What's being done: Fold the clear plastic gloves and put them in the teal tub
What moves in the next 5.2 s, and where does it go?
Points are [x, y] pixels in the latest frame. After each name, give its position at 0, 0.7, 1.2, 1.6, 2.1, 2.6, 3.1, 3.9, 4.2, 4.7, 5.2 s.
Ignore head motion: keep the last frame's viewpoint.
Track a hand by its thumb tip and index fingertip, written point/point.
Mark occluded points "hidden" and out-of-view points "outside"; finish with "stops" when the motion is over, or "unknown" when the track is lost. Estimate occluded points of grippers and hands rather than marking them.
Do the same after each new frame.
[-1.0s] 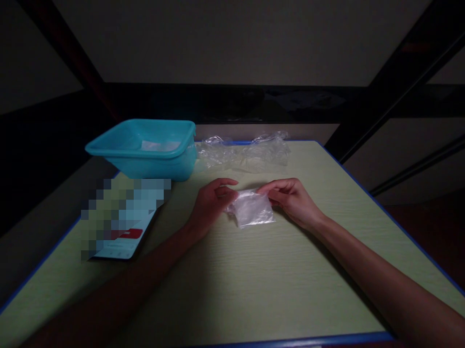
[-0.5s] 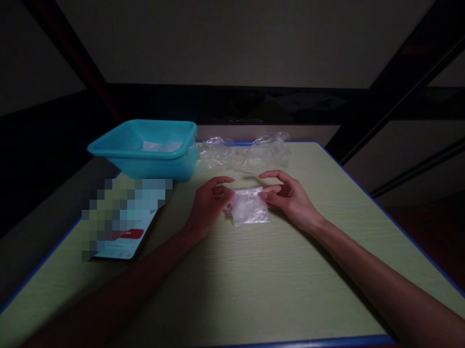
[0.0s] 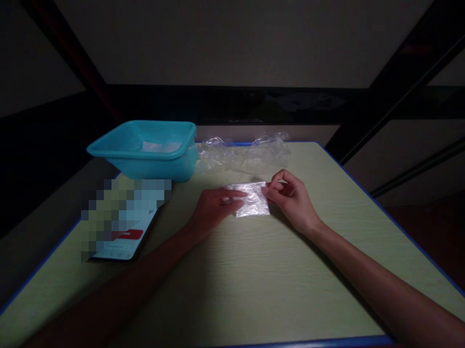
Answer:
left hand: [243, 202]/[247, 197] [243, 203]/[245, 194] [244, 207]/[245, 189] [242, 207]/[243, 183] [244, 207]/[240, 174] [233, 186]/[228, 176] [234, 191]/[226, 190] [243, 208]/[236, 188] [241, 204]/[248, 200] [240, 201]/[240, 186] [242, 203]/[241, 184]
right hand: [259, 192]/[274, 189] [253, 205]/[253, 189] [253, 210]/[251, 185] [254, 211]/[250, 183] [253, 211]/[249, 183] [256, 208]/[252, 179] [256, 207]/[253, 178] [262, 201]/[259, 173] [262, 197]/[262, 169] [254, 203]/[251, 182] [252, 206]/[247, 183]

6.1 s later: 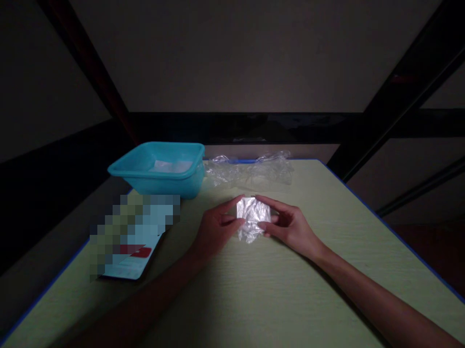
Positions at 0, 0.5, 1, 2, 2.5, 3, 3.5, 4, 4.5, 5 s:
clear plastic glove: [253, 217] [254, 215] [255, 218] [261, 210] [196, 158] [166, 160] [174, 172] stops
left hand: [246, 221]/[243, 197] [237, 209]/[231, 191] [195, 182]/[187, 183] [182, 178]/[181, 191] [186, 182]/[187, 192] stops
right hand: [257, 226]/[252, 197] [258, 224]/[254, 196] [258, 224]/[255, 198] [262, 206]/[263, 192] [196, 160]/[194, 145] [173, 158]/[166, 148] [166, 170]/[165, 161] [163, 169]/[167, 161] [169, 163]/[171, 155] [164, 165]/[168, 158]

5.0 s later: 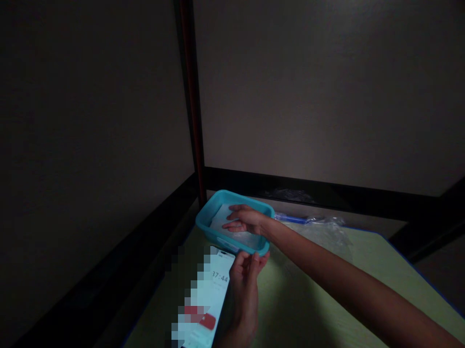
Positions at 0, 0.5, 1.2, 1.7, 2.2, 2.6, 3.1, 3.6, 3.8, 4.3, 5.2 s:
clear plastic glove: [326, 236] [326, 236] [326, 236] [326, 236] [326, 236] [326, 236] [326, 236] [326, 236] [326, 236] [326, 236] [329, 254]
left hand: [259, 252]/[255, 263] [259, 251]/[256, 263] [258, 250]/[257, 263] [258, 249]/[258, 260] [258, 250]/[257, 261] [259, 250]/[258, 263] [261, 250]/[257, 261] [271, 261]/[262, 261] [288, 277]/[278, 276] [311, 304]/[309, 312] [311, 334]/[320, 333]
right hand: [228, 219]/[227, 208] [233, 214]/[230, 204] [226, 224]/[225, 226] [221, 227]/[219, 222] [216, 226]/[214, 221] [221, 224]/[220, 219] [277, 226]/[269, 229] [362, 328]/[348, 326] [345, 310]/[331, 289] [336, 307]/[325, 284] [342, 308]/[331, 282]

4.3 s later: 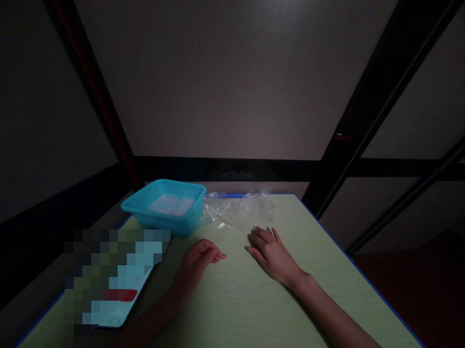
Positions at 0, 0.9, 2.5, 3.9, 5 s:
clear plastic glove: [253, 209] [254, 215] [244, 265] [238, 280] [262, 264]
left hand: [219, 247]/[219, 254] [223, 271]/[231, 268] unknown
right hand: [249, 248]/[246, 236] [253, 248]/[252, 234] [229, 318]/[229, 323] [243, 295]/[238, 254] [301, 230]/[280, 217]

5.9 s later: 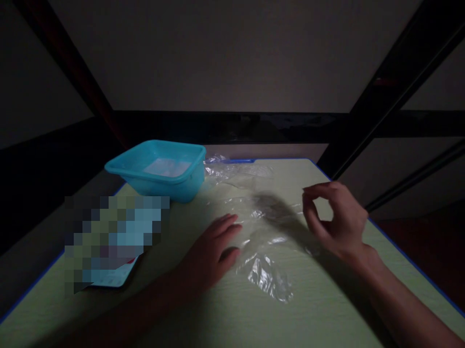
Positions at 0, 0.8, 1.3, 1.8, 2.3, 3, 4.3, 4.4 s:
clear plastic glove: [267, 246] [278, 279] [273, 291] [278, 293] [280, 295] [279, 294] [263, 281] [264, 281]
left hand: [235, 248]/[244, 230] [245, 326]/[258, 263] [248, 280]/[263, 251] [247, 283]/[268, 253] [248, 286]/[267, 255] [247, 285]/[267, 256] [243, 279]/[254, 243] [242, 279]/[253, 243]
right hand: [304, 200]/[301, 198] [269, 221]/[262, 210] [257, 245]/[248, 223] [262, 241]/[253, 210] [267, 231]/[258, 205] [276, 225]/[270, 195] [272, 230]/[265, 216] [275, 229]/[268, 215]

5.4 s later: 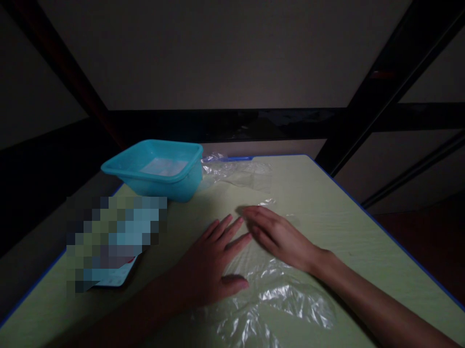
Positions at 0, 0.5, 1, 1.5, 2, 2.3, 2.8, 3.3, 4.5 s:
clear plastic glove: [262, 274] [261, 274] [259, 270] [258, 267] [257, 264] [256, 264] [255, 265] [261, 270] [279, 267]
left hand: [241, 284]/[251, 239] [241, 281]/[251, 234] [235, 275]/[245, 230] [227, 263]/[236, 223] [225, 255]/[232, 218] [231, 252]/[236, 247] [233, 257]/[236, 262] [228, 256]/[245, 254] [230, 249]/[230, 215]
right hand: [252, 231]/[237, 216] [241, 263]/[238, 214] [247, 253]/[244, 212] [257, 243]/[253, 206] [264, 227]/[259, 201] [255, 320]/[253, 304] [244, 295]/[248, 294] [259, 309]/[266, 311] [276, 229]/[261, 198]

